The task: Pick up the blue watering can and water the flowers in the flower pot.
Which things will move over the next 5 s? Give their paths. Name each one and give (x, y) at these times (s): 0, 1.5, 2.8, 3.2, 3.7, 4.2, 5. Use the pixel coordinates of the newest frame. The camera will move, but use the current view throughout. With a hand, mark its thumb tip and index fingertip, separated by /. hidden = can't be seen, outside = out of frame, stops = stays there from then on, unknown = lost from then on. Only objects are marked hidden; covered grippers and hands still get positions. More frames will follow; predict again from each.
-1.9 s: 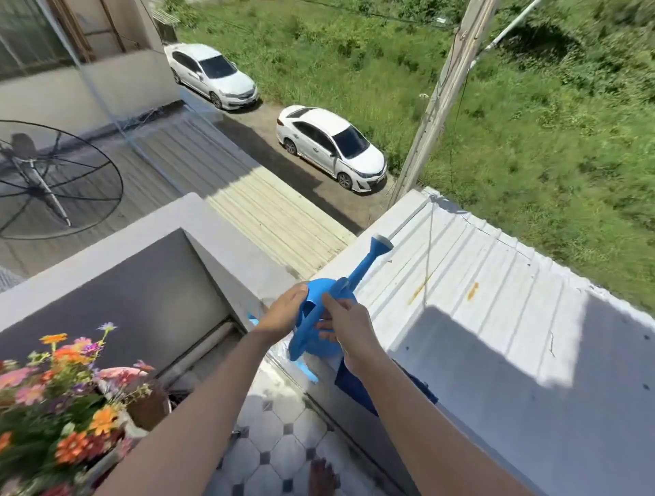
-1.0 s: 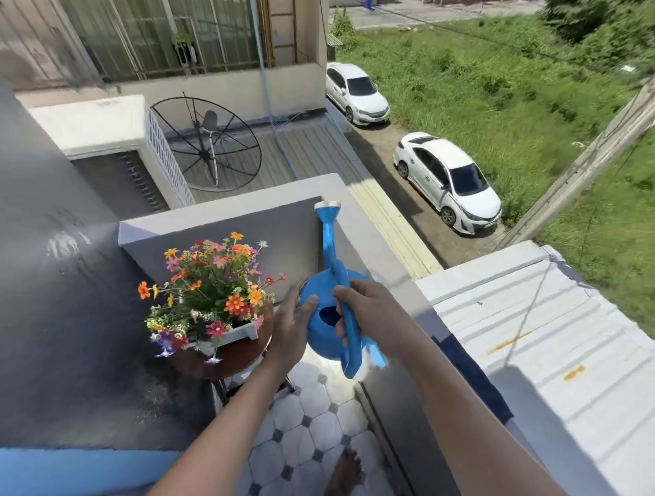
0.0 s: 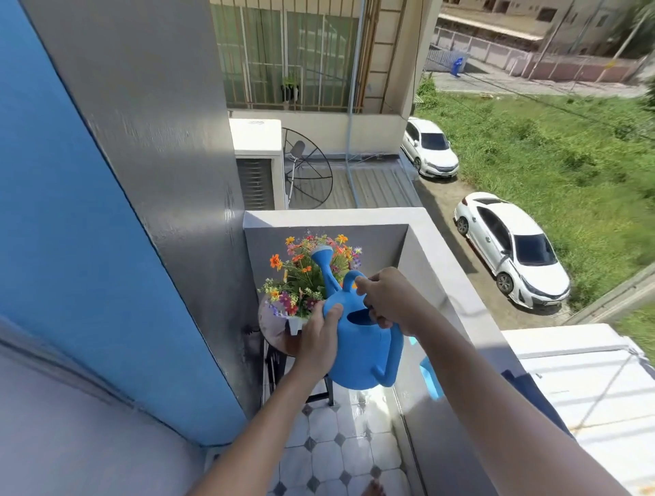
blue watering can: (358, 342) (378, 362) (391, 395) (387, 378) (377, 358) (375, 352) (462, 317)
left hand: (337, 302)/(346, 303) (362, 320)/(367, 325) (371, 349)/(375, 351) (367, 332)/(370, 338) (362, 311)/(363, 326) (358, 309)/(359, 319) (464, 286)/(462, 292)
right hand: (361, 282)/(362, 299) (380, 297)/(384, 313) (394, 325)/(395, 346) (388, 311)/(389, 329) (387, 296)/(386, 310) (380, 290)/(378, 308) (485, 287)/(482, 294)

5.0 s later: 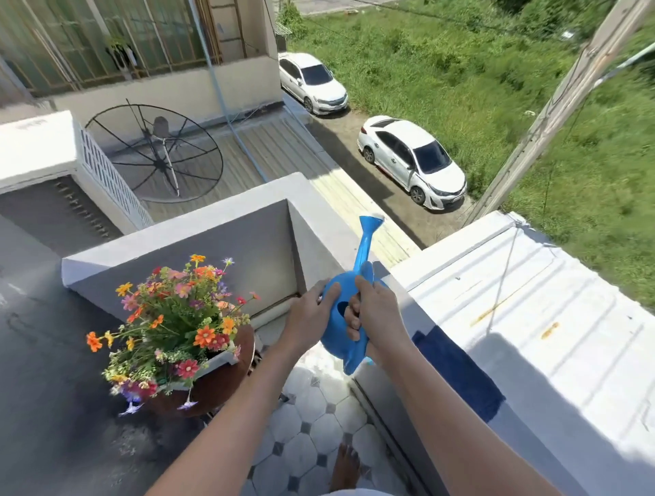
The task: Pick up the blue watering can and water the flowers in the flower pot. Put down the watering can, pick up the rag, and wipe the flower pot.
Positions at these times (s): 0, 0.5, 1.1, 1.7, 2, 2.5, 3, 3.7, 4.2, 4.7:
blue watering can: (350, 315) (408, 281) (400, 277) stops
white pot of colorful flowers: (179, 337) (179, 337) (179, 337) (179, 337) (179, 337) (179, 337) (179, 337) (180, 334) (172, 328) (170, 258)
dark blue rag: (458, 373) (458, 373) (458, 373) (458, 373) (458, 373) (458, 373) (420, 348) (290, 351) (264, 339) (254, 253)
left hand: (339, 283)/(342, 285) (406, 252)/(408, 255) (395, 248)/(401, 249) (397, 235)/(400, 234) (464, 232)/(467, 229) (430, 353)/(396, 367) (417, 332)/(412, 347) (217, 348)/(227, 350) (197, 352)/(207, 348) (164, 311)/(186, 309)
right hand: (358, 282)/(356, 292) (419, 248)/(408, 269) (409, 249)/(393, 261) (434, 273)/(413, 277) (479, 331)/(469, 329) (461, 381)/(461, 374) (418, 366)/(422, 348) (292, 334)/(290, 340) (268, 322)/(264, 323) (250, 232)/(244, 244)

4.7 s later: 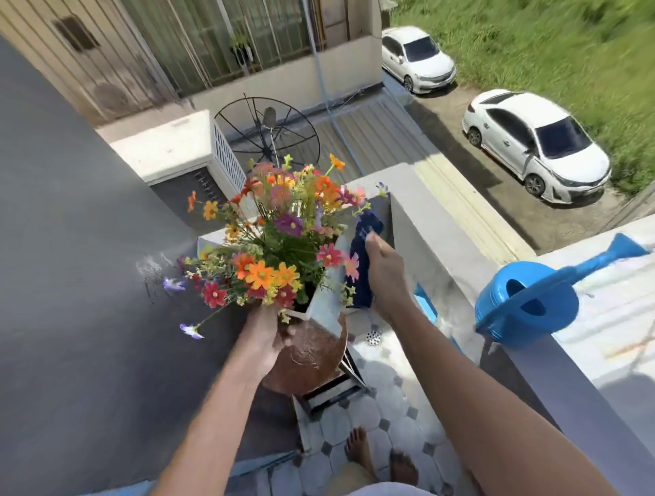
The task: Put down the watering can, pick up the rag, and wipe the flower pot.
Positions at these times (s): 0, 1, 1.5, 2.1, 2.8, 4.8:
white pot of colorful flowers: (281, 251) (262, 203) (264, 193) (276, 192) (257, 182) (288, 210)
dark blue rag: (363, 256) (349, 239) (356, 236) (365, 196) (343, 241) (398, 233)
left hand: (277, 304)/(296, 305) (294, 271)/(307, 273) (276, 260)/(289, 258) (290, 265)/(305, 263) (270, 248)/(280, 249) unknown
right hand: (361, 233)/(352, 243) (349, 214)/(348, 202) (346, 232)/(345, 218) (365, 156)/(359, 161) (341, 229)/(337, 219) (375, 174)/(389, 187)

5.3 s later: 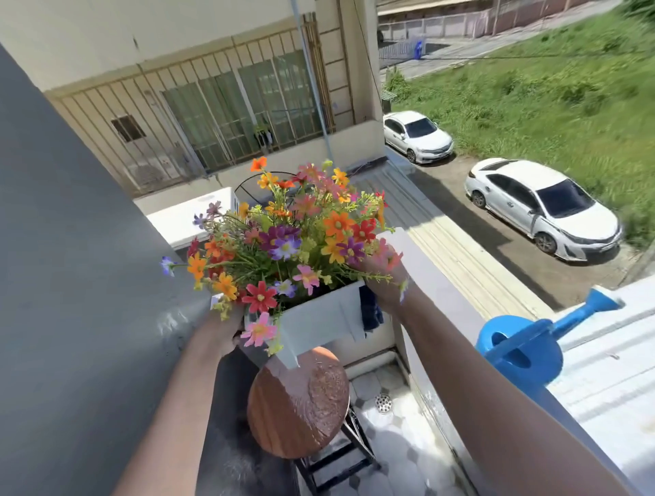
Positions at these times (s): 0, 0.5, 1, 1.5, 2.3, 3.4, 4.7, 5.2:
white pot of colorful flowers: (296, 263) (304, 258) (295, 258) (271, 267) (251, 257) (260, 264) (261, 267) (269, 277)
dark blue rag: (365, 303) (361, 316) (343, 324) (330, 307) (323, 303) (339, 293) (342, 291) (364, 302)

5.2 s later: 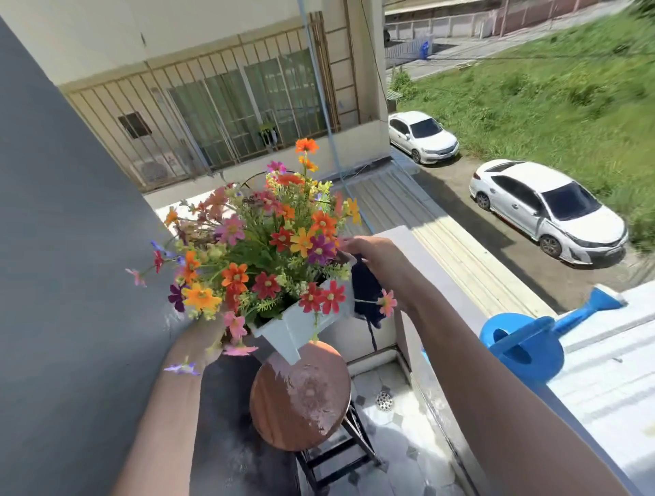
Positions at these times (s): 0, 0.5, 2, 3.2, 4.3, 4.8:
white pot of colorful flowers: (274, 268) (288, 268) (277, 250) (283, 264) (260, 287) (232, 281)
dark blue rag: (367, 295) (373, 310) (348, 285) (364, 294) (338, 333) (317, 332)
right hand: (340, 247)/(345, 264) (343, 260)/(372, 264) (343, 255)/(341, 249) (365, 255)/(351, 250) (323, 300)/(315, 302) (318, 321)/(316, 324)

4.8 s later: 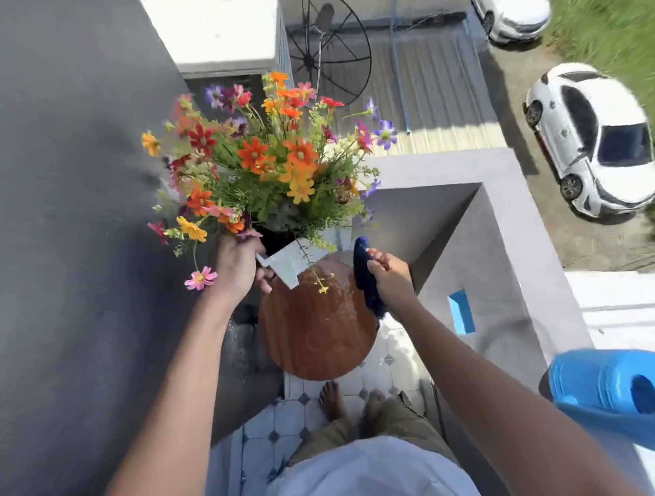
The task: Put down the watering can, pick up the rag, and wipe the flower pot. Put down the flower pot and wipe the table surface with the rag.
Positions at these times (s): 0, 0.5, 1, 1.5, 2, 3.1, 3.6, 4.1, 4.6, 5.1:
white pot of colorful flowers: (274, 189) (260, 170) (252, 198) (256, 206) (262, 210) (255, 203) (254, 200) (253, 200) (255, 205) (271, 221)
dark blue rag: (366, 276) (332, 269) (275, 320) (357, 285) (314, 327) (350, 306) (292, 325) (334, 261) (287, 340) (347, 286)
left hand: (260, 251)/(271, 249) (252, 219)/(263, 226) (247, 233)/(255, 238) (249, 246)/(258, 251) (257, 247)/(265, 254) (251, 243)/(261, 246) (249, 237)/(257, 244) (246, 236)/(251, 242) (248, 240)/(255, 244) (264, 261)/(271, 267)
right hand: (372, 265)/(367, 265) (321, 277)/(334, 251) (270, 342)/(259, 323) (356, 296)/(355, 283) (306, 344)/(299, 330) (346, 314)/(345, 304) (286, 344)/(280, 332) (322, 264)/(319, 254) (285, 355)/(275, 348) (334, 299)/(331, 292)

